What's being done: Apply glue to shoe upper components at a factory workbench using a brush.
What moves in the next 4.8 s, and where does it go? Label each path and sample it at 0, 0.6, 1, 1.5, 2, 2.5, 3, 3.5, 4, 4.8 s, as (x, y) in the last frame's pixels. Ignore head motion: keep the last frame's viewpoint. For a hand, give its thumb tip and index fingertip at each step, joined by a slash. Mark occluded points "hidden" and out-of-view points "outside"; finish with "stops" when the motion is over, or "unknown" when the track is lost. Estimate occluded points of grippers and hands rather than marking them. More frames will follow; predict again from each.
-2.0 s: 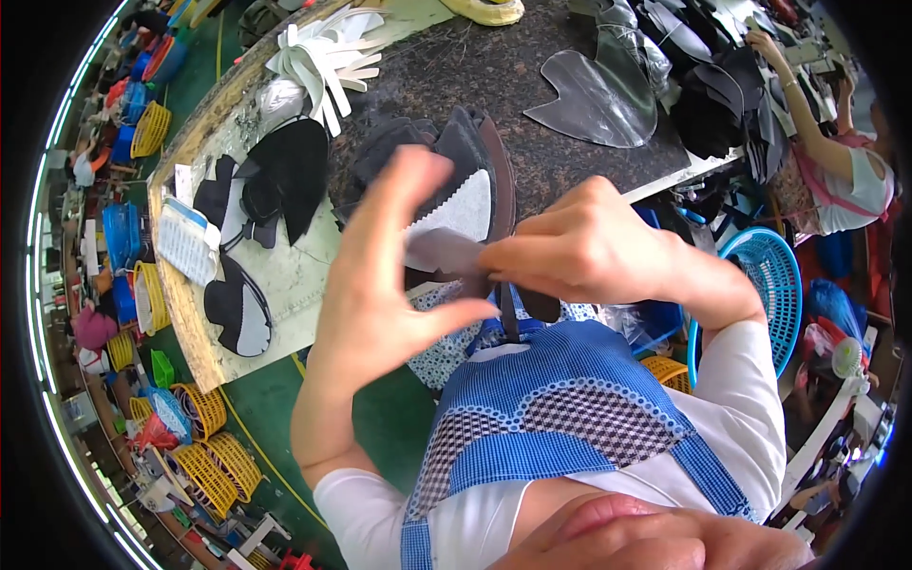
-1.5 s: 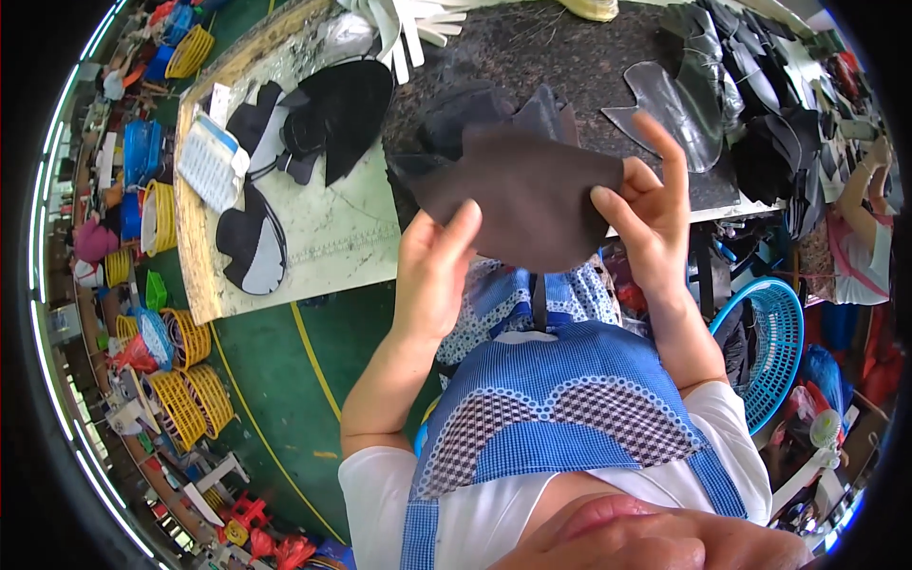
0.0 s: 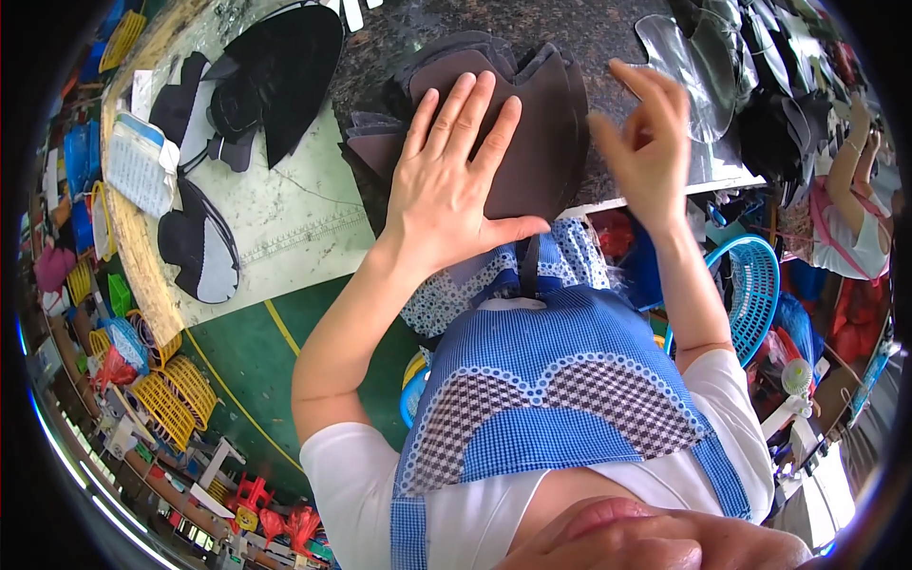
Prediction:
brown lining piece: (513, 150) (477, 196) (477, 196) (477, 196) hidden hidden hidden hidden hidden hidden
brown lining piece: (691, 74) (691, 74) (691, 74) (691, 74) (691, 74) (656, 62) (611, 21) (787, 21) (611, 20) outside
black shoe upper with gray toe patch: (278, 78) (232, 99) (255, 85) (264, 114) (485, 142) (477, 144) stops
left hand: (539, 219)/(522, 99) (371, 25)/(311, 19) (259, 86)/(248, 104) (174, 207)/(188, 221) (548, 260)/(557, 220) (592, 245)/(597, 217) (700, 79)/(685, 83) unknown
right hand: (597, 135)/(610, 78) (624, 141)/(629, 96) (658, 132)/(622, 124) (405, 52)/(389, 90) (589, 203)/(585, 226) (681, 92)/(678, 100) (701, 83)/(679, 34) unknown

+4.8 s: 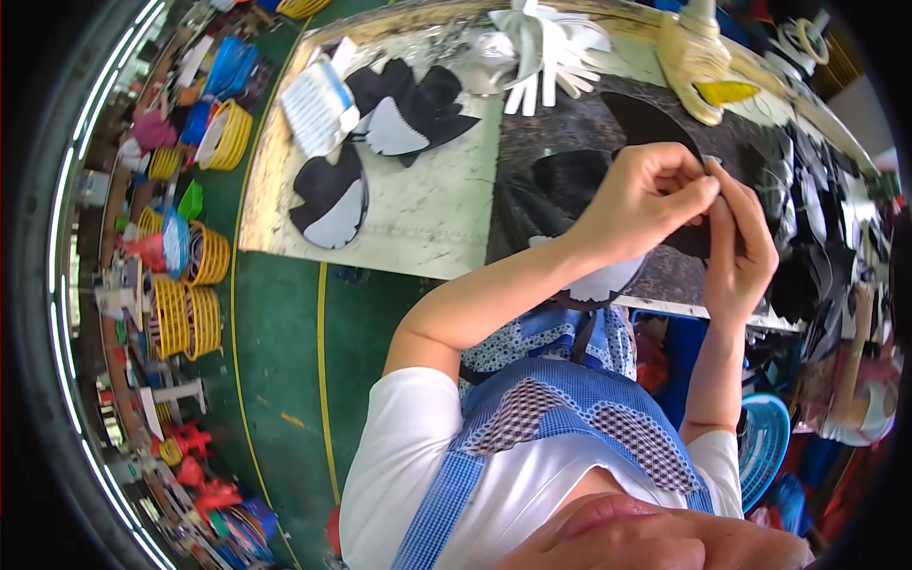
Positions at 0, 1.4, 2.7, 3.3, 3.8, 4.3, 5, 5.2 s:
brown lining piece: (658, 135) (715, 379) (599, 221) (594, 225) (610, 227) (577, 225) hidden hidden
black shoe upper with gray toe patch: (406, 110) (406, 110) (406, 110) (406, 110) (406, 110) (406, 110) (582, 206) (601, 209)
left hand: (714, 189)/(709, 197) (668, 379)/(677, 357) (528, 248)/(529, 224) (537, 238)/(542, 210) (601, 313)/(617, 199) (532, 252)/(539, 177) (606, 275)/(618, 244) (630, 290)/(644, 232)
right hand: (720, 199)/(714, 168) (703, 336)/(689, 331) (653, 251)/(669, 206) (632, 250)/(647, 209) (685, 222)/(694, 193) (606, 269)/(640, 206) (699, 199)/(717, 207) (715, 205)/(718, 212)

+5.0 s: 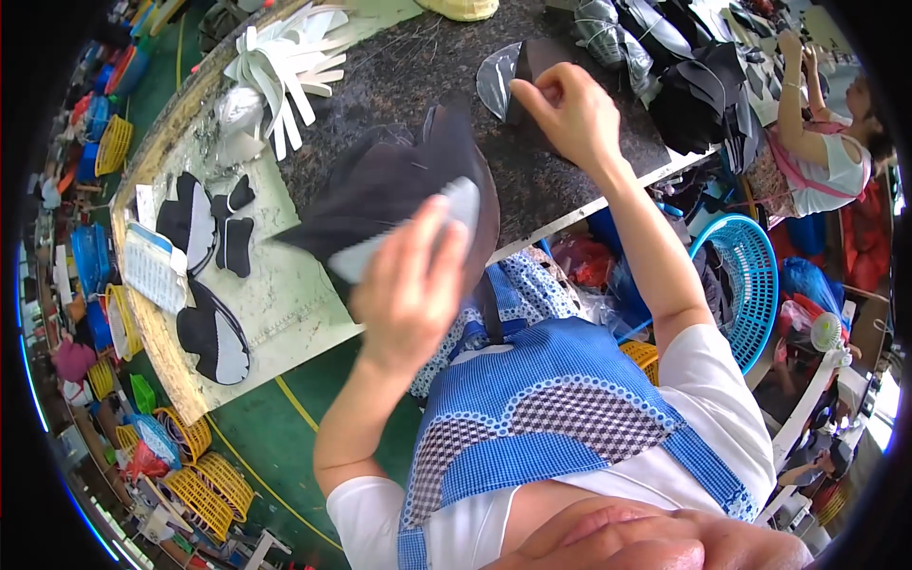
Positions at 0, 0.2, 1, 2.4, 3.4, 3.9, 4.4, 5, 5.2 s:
brown lining piece: (520, 83) (531, 98) (549, 145) (594, 163) (583, 254) (581, 268) (594, 291) (639, 324) (572, 225)
black shoe upper with gray toe patch: (392, 199) (418, 183) (372, 201) stops
clear plastic backing film: hidden hidden (520, 127) hidden (603, 172) hidden hidden hidden hidden
left hand: (452, 257)/(438, 223) (490, 252)/(461, 189) (522, 162)/(524, 159) (594, 164)/(592, 180) (549, 302)/(544, 313) (544, 298)/(546, 306) (564, 345)/(560, 354) (579, 303)/(579, 300) (547, 159)/(514, 156)
right hand: (519, 98)/(546, 92) (540, 94)/(549, 98) (613, 138)/(612, 145) (607, 177)/(599, 149) (633, 175)/(626, 175) (572, 237)/(566, 228) (590, 248)/(585, 241) (655, 225)/(617, 214) (656, 198)/(593, 151)

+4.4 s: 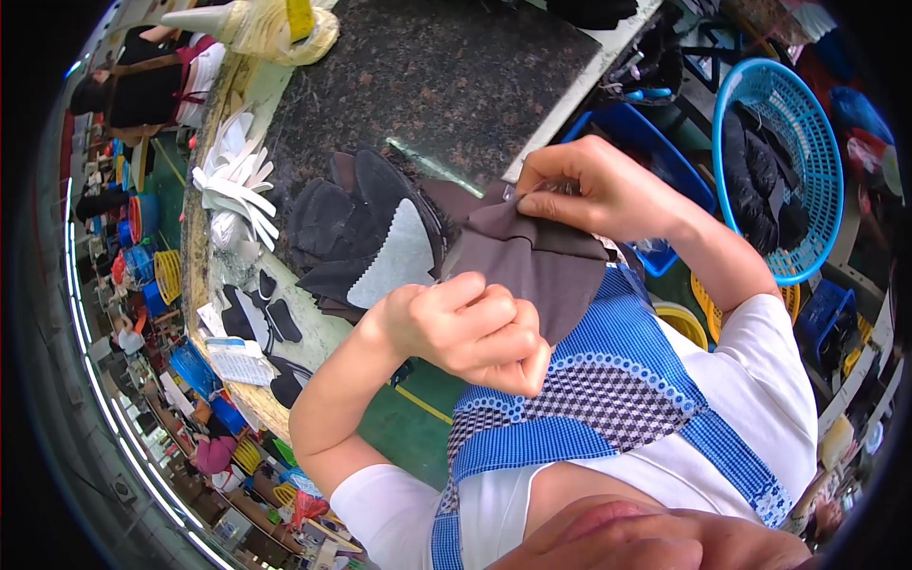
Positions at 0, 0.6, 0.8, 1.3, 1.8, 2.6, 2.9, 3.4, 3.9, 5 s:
brown lining piece: (527, 264) (545, 308) (430, 230) (356, 214) (391, 309) (364, 254) (366, 243) (360, 263) (376, 268) (324, 439)
stack of lined shoe uppers: (365, 238) (365, 238) (365, 238) (365, 238) (365, 238) (365, 238) (365, 238) (365, 238) (392, 221) (328, 431)
left hand: (526, 326)/(514, 341) (492, 294)/(478, 297) (391, 173)/(368, 188) (295, 201)/(313, 177) (413, 337)/(356, 325) (376, 294)/(350, 278) (444, 258)/(370, 218) (386, 300)/(312, 291) (366, 264)/(318, 294) (338, 461)/(331, 440)
right hand: (531, 204)/(532, 195) (622, 128)/(580, 135) (520, 135)/(444, 121) outside/(329, 14) (470, 238)/(430, 205) (433, 203)/(399, 163) (429, 200)/(398, 155) (422, 161)/(401, 103) (385, 217)/(383, 198) (286, 347)/(305, 334)

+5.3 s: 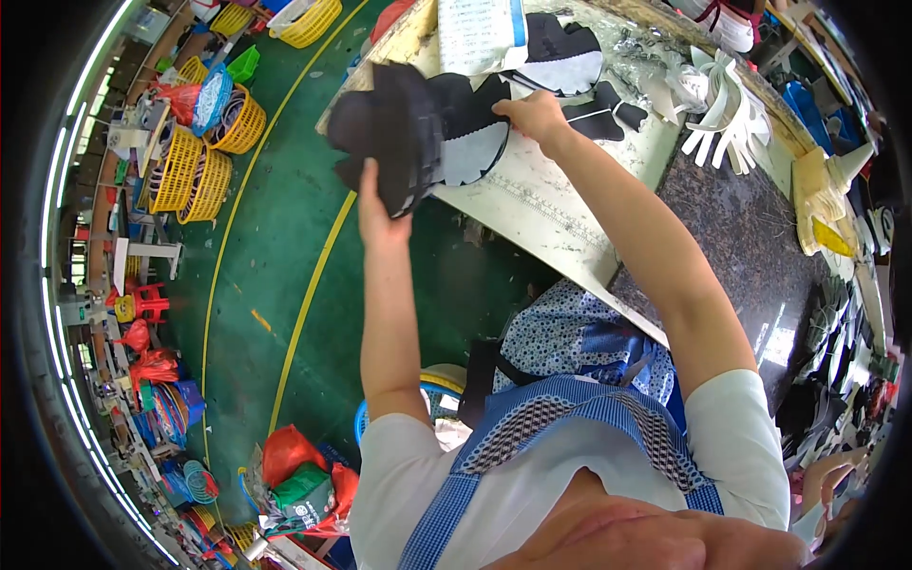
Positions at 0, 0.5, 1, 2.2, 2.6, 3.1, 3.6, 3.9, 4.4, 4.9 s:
brown lining piece: (378, 135) (411, 93) (461, 95) stops
stack of lined shoe uppers: (388, 135) (416, 95) (461, 95) stops
stack of black shoe uppers: (467, 128) (622, 135) (746, 268) (738, 260) stops
black shoe upper with gray toe patch: hidden hidden hidden (741, 254) (741, 254) (741, 254) (747, 169) (656, 101) stops
yellow glue brush: (834, 239) (834, 239) (834, 239) (757, 205) (735, 338) (745, 255) (843, 298) (824, 234) (788, 237) (734, 340)
left hand: (369, 160)/(375, 154) (392, 115)/(376, 112) (725, 259)/(725, 188) (727, 288)/(741, 272) (693, 282)/(719, 275) (692, 278)/(690, 273) (737, 149)/(761, 148) (628, 109)/(662, 98) (710, 297)/(739, 274) (686, 280)/(715, 272)
right hand: (493, 110)/(511, 120) (660, 135)/(656, 116) (757, 239)/(753, 218) (763, 205)/(760, 206) (746, 332)/(746, 331) (739, 275)/(749, 270) (857, 310)/(850, 300) (837, 239)/(833, 238) (790, 231)/(781, 227) (755, 332)/(751, 333)

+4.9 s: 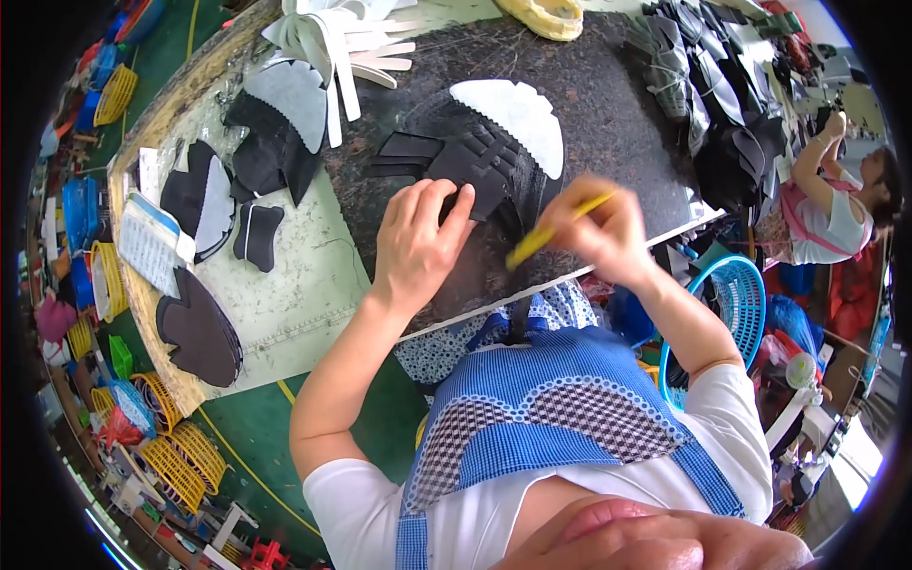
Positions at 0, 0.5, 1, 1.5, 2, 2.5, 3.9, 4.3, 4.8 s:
black shoe upper with gray toe patch: (482, 150) (482, 150) (316, 97) (292, 138) (292, 138) (292, 138) hidden hidden hidden
yellow glue brush: (553, 231) (488, 178) (643, 12) (529, 55) (545, 95) (571, 224) (499, 79) (534, 139) (527, 173)
left hand: (461, 222)/(474, 189) (462, 222)/(445, 225) (246, 129)/(241, 133) (508, 233)/(509, 174) (467, 223)/(473, 196) (455, 227)/(463, 214) (498, 218)/(500, 174) (470, 223)/(471, 211) (452, 234)/(449, 232)
right hand: (572, 192)/(573, 191) (507, 187)/(507, 169) (650, 1)/outside (561, 31)/(545, 43) (538, 92)/(552, 97) (581, 203)/(575, 203) (522, 56)/(511, 61) (532, 131)/(549, 129) (541, 174)/(539, 168)

